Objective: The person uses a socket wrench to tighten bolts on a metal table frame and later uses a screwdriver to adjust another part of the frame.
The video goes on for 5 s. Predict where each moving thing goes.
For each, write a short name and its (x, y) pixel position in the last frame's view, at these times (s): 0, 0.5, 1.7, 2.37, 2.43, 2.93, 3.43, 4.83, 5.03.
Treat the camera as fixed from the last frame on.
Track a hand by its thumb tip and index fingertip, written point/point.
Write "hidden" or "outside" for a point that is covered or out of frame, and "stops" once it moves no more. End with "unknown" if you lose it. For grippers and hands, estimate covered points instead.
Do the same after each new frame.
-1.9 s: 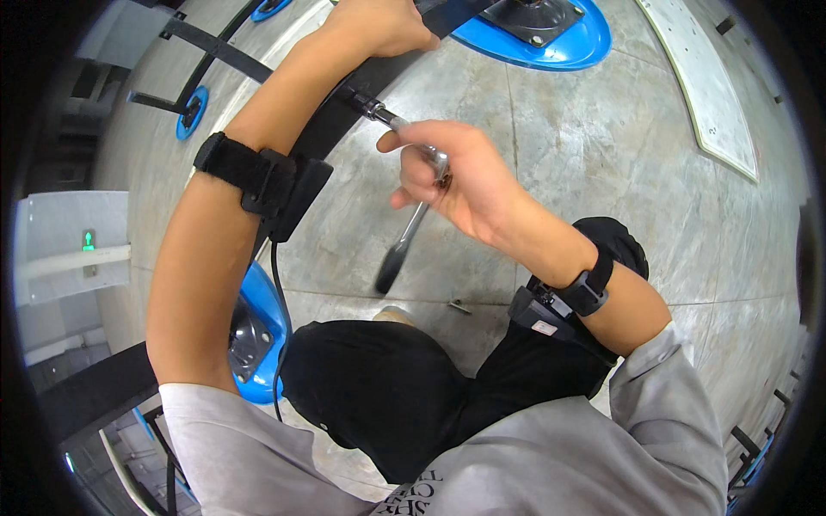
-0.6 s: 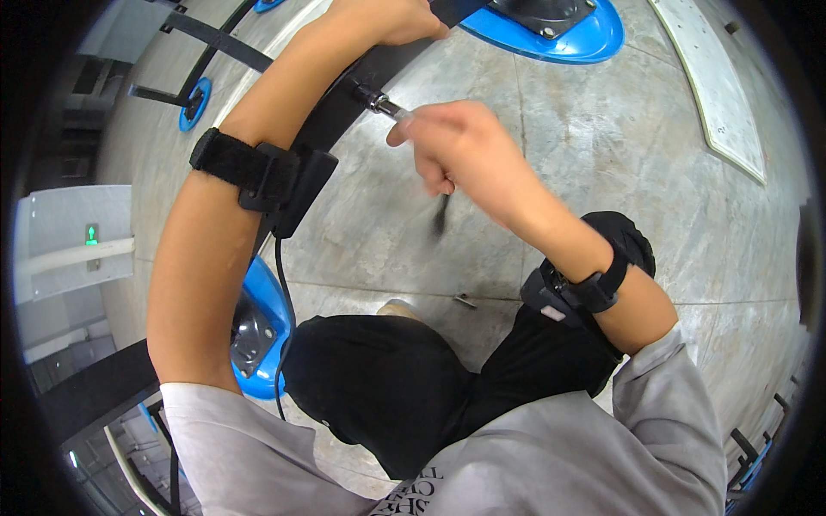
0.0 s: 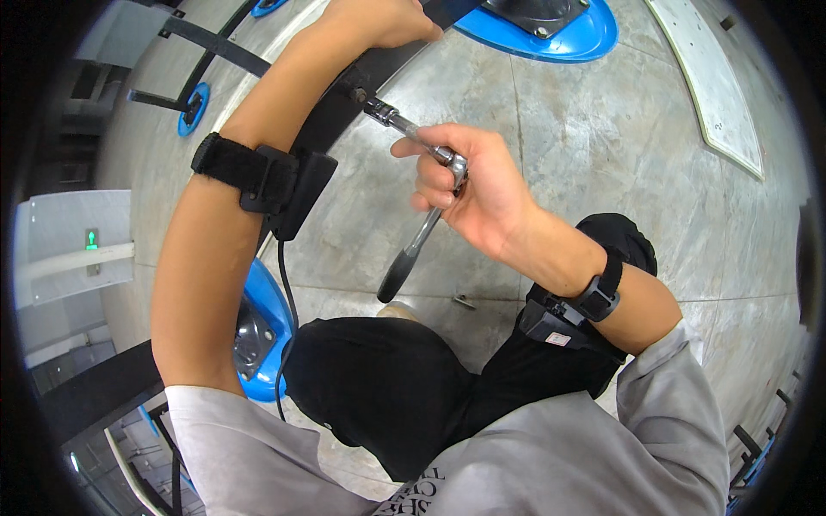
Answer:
chrome ratchet socket wrench with black grip: (443, 193) (423, 192) (430, 188) (445, 164) (451, 187) (432, 190) (459, 128) (437, 144) (446, 179)
right hand: (430, 132)/(401, 156) (414, 121)/(384, 142) (413, 120)/(388, 144) (417, 153)/(408, 163) (419, 150)/(402, 170) (414, 122)/(388, 144) (417, 145)/(416, 145) (416, 146)/(417, 149) (413, 136)/(392, 160)

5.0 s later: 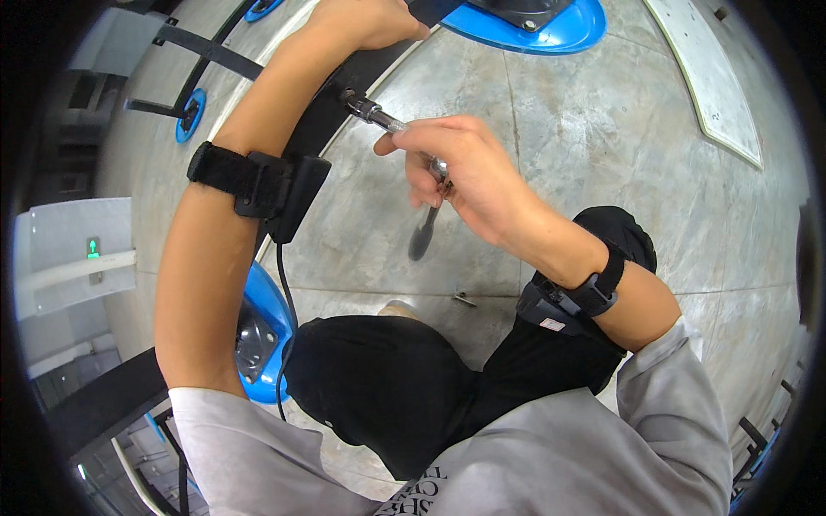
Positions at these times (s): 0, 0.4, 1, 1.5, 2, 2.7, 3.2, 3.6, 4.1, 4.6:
chrome ratchet socket wrench with black grip: (438, 178) (425, 188) (459, 147) (430, 187) (427, 151) (428, 185) (432, 148) (427, 167) (424, 181) (429, 133)
right hand: (403, 137)/(384, 161) (400, 125)/(374, 146) (424, 129)/(414, 132) (406, 118)/(380, 144) (420, 145)/(424, 135) (405, 120)/(377, 148) (411, 141)/(418, 129) (396, 150)/(378, 154) (401, 118)/(371, 133) (410, 140)/(419, 141)

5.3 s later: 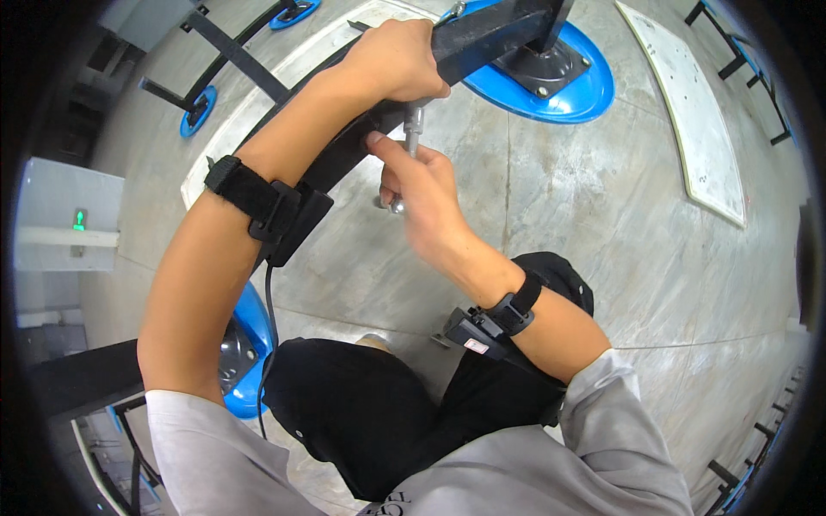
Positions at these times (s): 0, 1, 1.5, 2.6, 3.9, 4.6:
silver combination spanner: (447, 18) (447, 14) hidden hidden (442, 79) (433, 23)
metal hex bolt: (369, 137) (370, 131) (363, 138) hidden hidden (381, 157)
right hand: (374, 139)/(386, 167) (370, 134)/(374, 152) (376, 132)/(373, 154) (387, 139)/(386, 159) (457, 197)/(458, 186) (357, 153)/(381, 164)

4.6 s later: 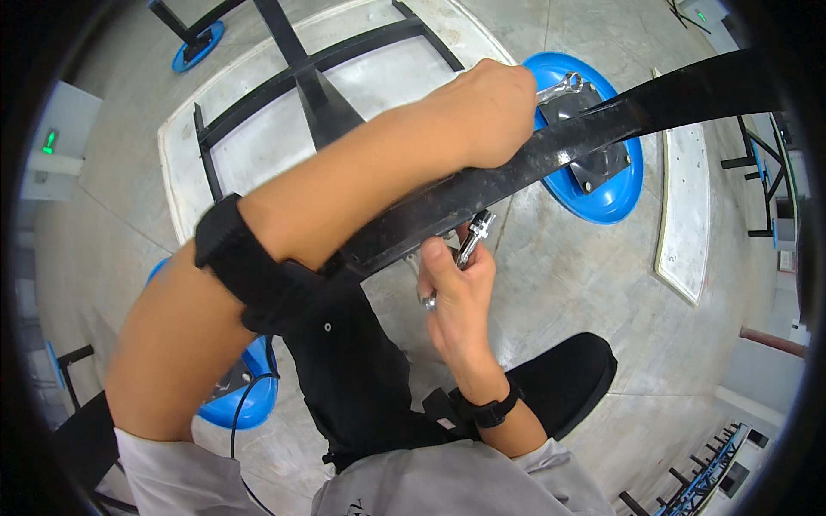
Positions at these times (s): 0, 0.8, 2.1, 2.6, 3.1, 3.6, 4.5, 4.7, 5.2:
chrome ratchet socket wrench with black grip: (454, 264) (457, 279) (456, 277) (457, 281) (475, 279) (456, 270) (459, 240) (461, 242) (456, 270)
silver combination spanner: (539, 98) (530, 96) (561, 128) (551, 131) (531, 112) (514, 114) hidden hidden (515, 127)
metal hex bolt: (448, 235) hidden hidden hidden hidden hidden (429, 215) (429, 220) (431, 225)
left hand: (535, 101)/(510, 108) (527, 110)/(535, 102) (529, 143)/(532, 156) (533, 167)/(518, 152) (503, 177)/(502, 122) (490, 179)/(470, 136) (516, 188)/(489, 127) (516, 196)/(484, 130) (516, 192)/(497, 119)
right hand: (433, 233)/(437, 230) (425, 263)/(444, 259) (427, 259)/(444, 251) (433, 256)/(453, 232) (480, 224)/(456, 236) (440, 235)/(428, 239) (416, 234)/(420, 235) (422, 234)/(425, 237) (434, 256)/(430, 258)

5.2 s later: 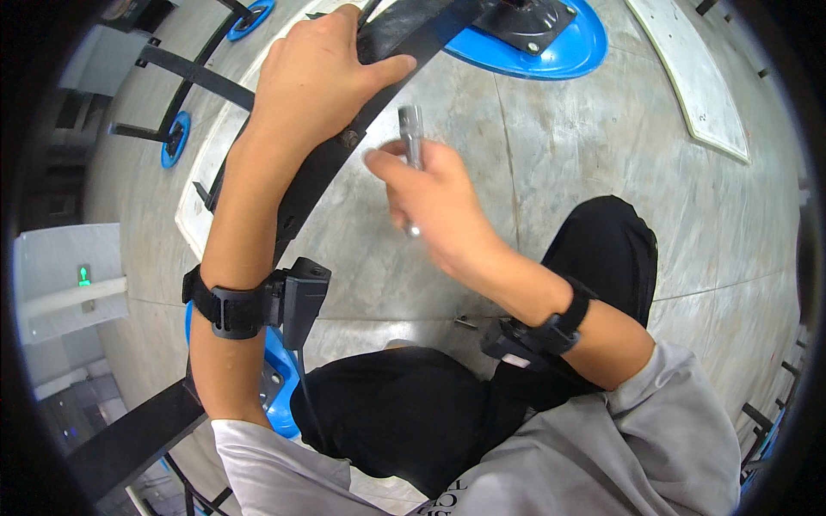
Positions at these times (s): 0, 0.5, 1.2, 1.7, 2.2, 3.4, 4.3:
chrome ratchet socket wrench with black grip: (413, 174) (477, 257) (441, 238) (415, 250) (416, 237) (444, 237) (469, 234)
left hand: (417, 60)/(357, 18) (406, 57)/(357, 46) (425, 56)/(364, 25) (419, 58)/(359, 30) (406, 58)/(358, 42) (415, 57)/(362, 40) (417, 55)/(371, 27)
right hand: (373, 168)/(380, 176) (436, 208)/(415, 157) (434, 174)/(425, 169) (424, 162)/(412, 174) (424, 161)/(403, 160) (431, 174)/(410, 172) (444, 196)/(433, 175)

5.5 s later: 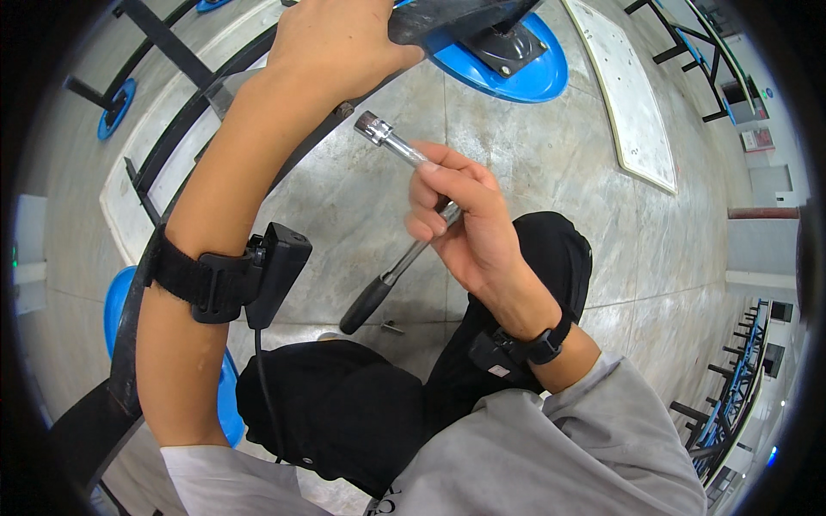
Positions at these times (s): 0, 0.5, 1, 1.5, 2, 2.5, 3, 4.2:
chrome ratchet socket wrench with black grip: (439, 222) (411, 222) (436, 220) (417, 231) (432, 190) (428, 216) (427, 186) (417, 177)
right hand: (429, 169)/(406, 152) (411, 150)/(399, 149) (425, 170)/(404, 156) (419, 152)/(405, 158) (413, 174)/(410, 142) (415, 156)/(396, 153) (398, 164)/(376, 155) (397, 177)/(391, 153)

